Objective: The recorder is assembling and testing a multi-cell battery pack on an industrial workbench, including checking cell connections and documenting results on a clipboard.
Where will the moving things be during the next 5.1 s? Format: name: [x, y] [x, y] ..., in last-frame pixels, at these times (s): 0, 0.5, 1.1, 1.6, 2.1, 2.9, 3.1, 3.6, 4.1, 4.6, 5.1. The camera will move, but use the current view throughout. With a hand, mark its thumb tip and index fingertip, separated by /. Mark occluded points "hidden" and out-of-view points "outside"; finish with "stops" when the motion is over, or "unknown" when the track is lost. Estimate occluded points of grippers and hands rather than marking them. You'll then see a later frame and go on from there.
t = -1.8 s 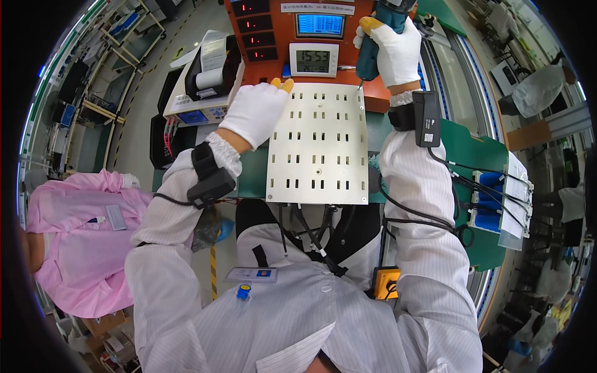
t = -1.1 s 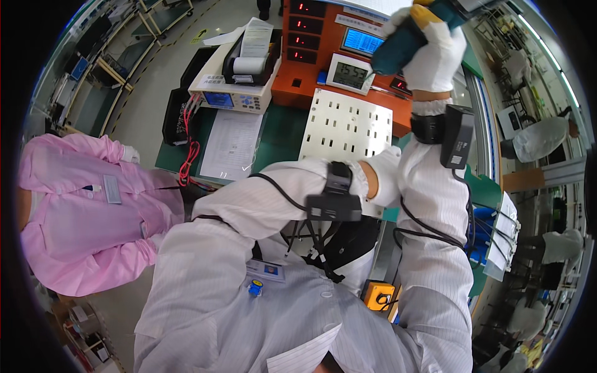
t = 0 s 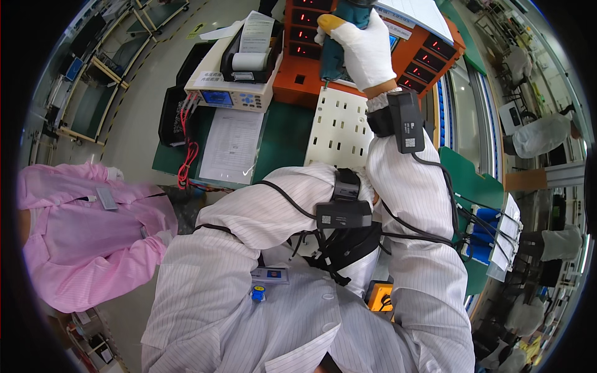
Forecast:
teal electric screwdriver: [340, 33] [342, 34] [343, 36] [367, 12] hidden hidden hidden hidden hidden hidden hidden
left hand: [384, 187]/[379, 175] [392, 180]/[385, 166] [378, 179]/[368, 161] [380, 174]/[368, 154] [404, 207]/[406, 188] [338, 82]/[333, 69] [262, 56]/[259, 47] [227, 28]/[221, 27] [264, 19]/outside [269, 33]/[262, 8] [266, 39]/[270, 18]
right hand: [321, 17]/[329, 10] [320, 14]/[334, 4] [324, 26]/[331, 19] [351, 17]/[345, 11] unknown

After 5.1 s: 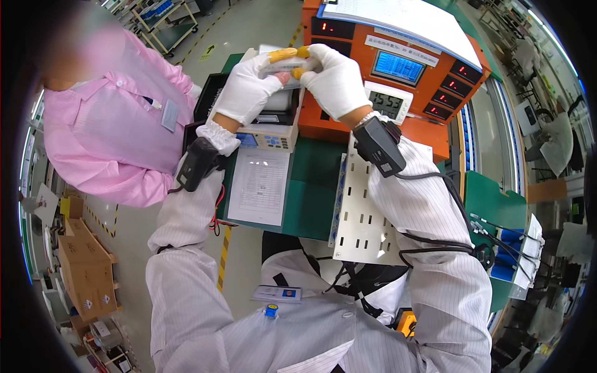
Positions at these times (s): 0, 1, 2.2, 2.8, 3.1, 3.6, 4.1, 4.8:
small printed label: [285, 64] [288, 73] [370, 190] [417, 215] [409, 213] [384, 186] stops
left hand: [287, 76]/[288, 51] [288, 81]/[291, 69] [237, 43]/[218, 27] [390, 214]/[384, 198] [382, 207]/[377, 208] [372, 191]/[361, 185] [372, 190]/[361, 184] [369, 190]/[355, 175]
right hand: [300, 72]/[303, 52] [299, 77]/[301, 70] [390, 197]/[394, 191] [435, 206]/[438, 197] [424, 201]/[425, 191] [395, 170]/[398, 163] stops

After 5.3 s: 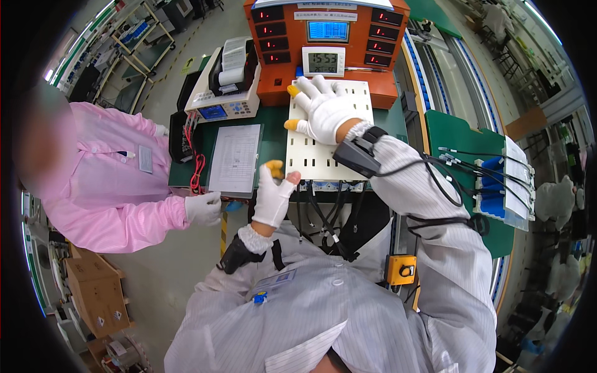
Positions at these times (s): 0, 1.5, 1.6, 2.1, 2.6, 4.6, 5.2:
blue-cell battery pack with white covers and black cables: [329, 138] [341, 142] [342, 141] [335, 143] [346, 141] [347, 159] [345, 158]
left hand: [299, 172]/[283, 163] [287, 119]/[291, 130] [287, 125]/[284, 131] [301, 195]/[287, 162] [297, 197]/[288, 187] [313, 175]/[301, 148] [296, 159]/[287, 154]
right hand: [294, 118]/[297, 89] [391, 120]/[399, 114] [365, 153]/[369, 131] [355, 158]/[364, 124] [405, 155]/[403, 141] [380, 155]/[394, 145] [395, 166]/[406, 151]

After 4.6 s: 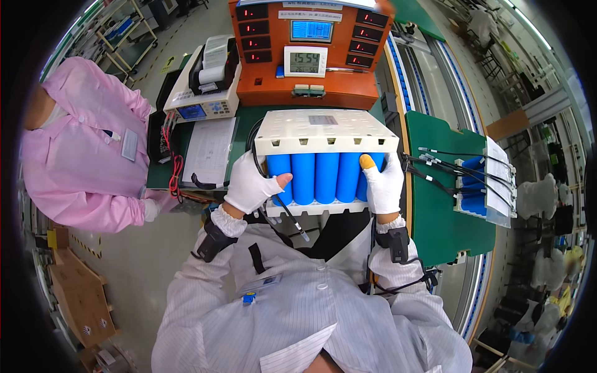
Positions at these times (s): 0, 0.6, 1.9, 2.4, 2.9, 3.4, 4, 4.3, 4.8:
blue-cell battery pack with white covers and black cables: [326, 160] [324, 159] [326, 159] [324, 154] [319, 149] [317, 154] [317, 144] [317, 136] [321, 140]
left hand: [291, 177]/[279, 149] [274, 160]/[265, 156] [244, 168]/[239, 170] [287, 189]/[274, 180] [280, 164]/[272, 170] [244, 175]/[252, 173] [258, 181]/[257, 172] [254, 102]/[262, 107] [261, 113]/[264, 121]
right hand: [359, 156]/[373, 145] [375, 166]/[386, 151] [365, 161]/[371, 161] [360, 155]/[366, 154] [366, 127]/[361, 147] [388, 174]/[375, 168] [369, 174]/[364, 174] [385, 108]/[373, 123] [384, 116]/[373, 129]

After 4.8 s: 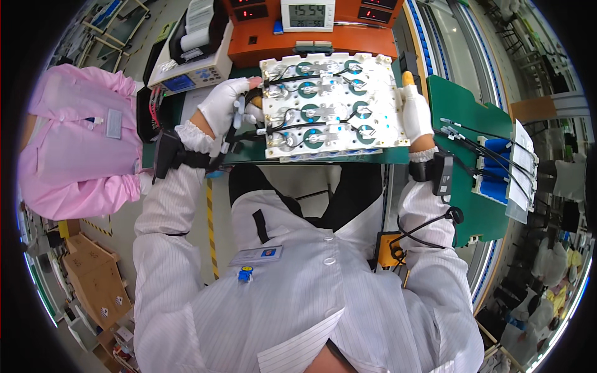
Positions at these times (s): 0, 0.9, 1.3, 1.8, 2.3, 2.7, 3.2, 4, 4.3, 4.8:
red test lead with clip: [167, 152] [167, 152] [167, 152] [167, 152] [167, 152] [167, 152] [167, 152] [193, 180] [231, 195] [232, 187]
black test lead with clip: hidden [207, 179] [207, 179] [207, 179] [207, 179] [207, 179] [207, 179] [225, 204] [205, 210] [238, 189]
left hand: [257, 76]/[262, 85] [187, 133]/[190, 126] [207, 102]/[207, 93] [203, 103]/[201, 98] [208, 141]/[208, 133] [213, 144]/[211, 136] [214, 178]/[207, 180] [159, 185]/[169, 179] [180, 198]/[187, 192] [240, 194]/[250, 190]
right hand: [405, 81]/[391, 93] [454, 152]/[432, 157] [397, 170]/[386, 174] [379, 163]/[372, 169] [373, 166]/[365, 171] [366, 173]/[359, 176] [356, 174]/[352, 176] [263, 213]/[256, 184] [283, 206]/[282, 208] [288, 202]/[289, 184]

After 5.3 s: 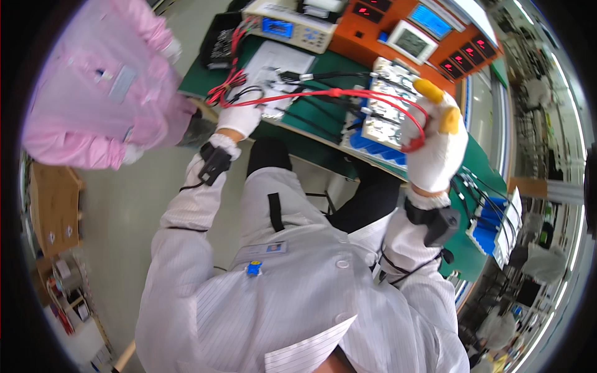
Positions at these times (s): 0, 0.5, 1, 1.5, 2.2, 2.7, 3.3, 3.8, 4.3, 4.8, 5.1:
red test lead with clip: [334, 93] [333, 84] [310, 91] stops
black test lead with clip: [246, 95] [244, 118] [257, 139] [273, 150] [282, 148] [269, 155] [274, 152] [275, 151] [274, 149] stops
left hand: [258, 106]/[257, 101] [259, 125]/[251, 123] [270, 138]/[268, 149] [296, 152]/[289, 164] [304, 153]/[300, 158] [258, 98]/[264, 100] [253, 102]/[263, 109] [249, 102]/[259, 106] [243, 95]/[257, 104] stops
right hand: [455, 108]/[414, 90] [450, 93]/[402, 72] [421, 141]/[443, 108] [297, 169]/[300, 165] [308, 164]/[309, 153] [294, 166]/[294, 157] [294, 172]/[291, 164] stops

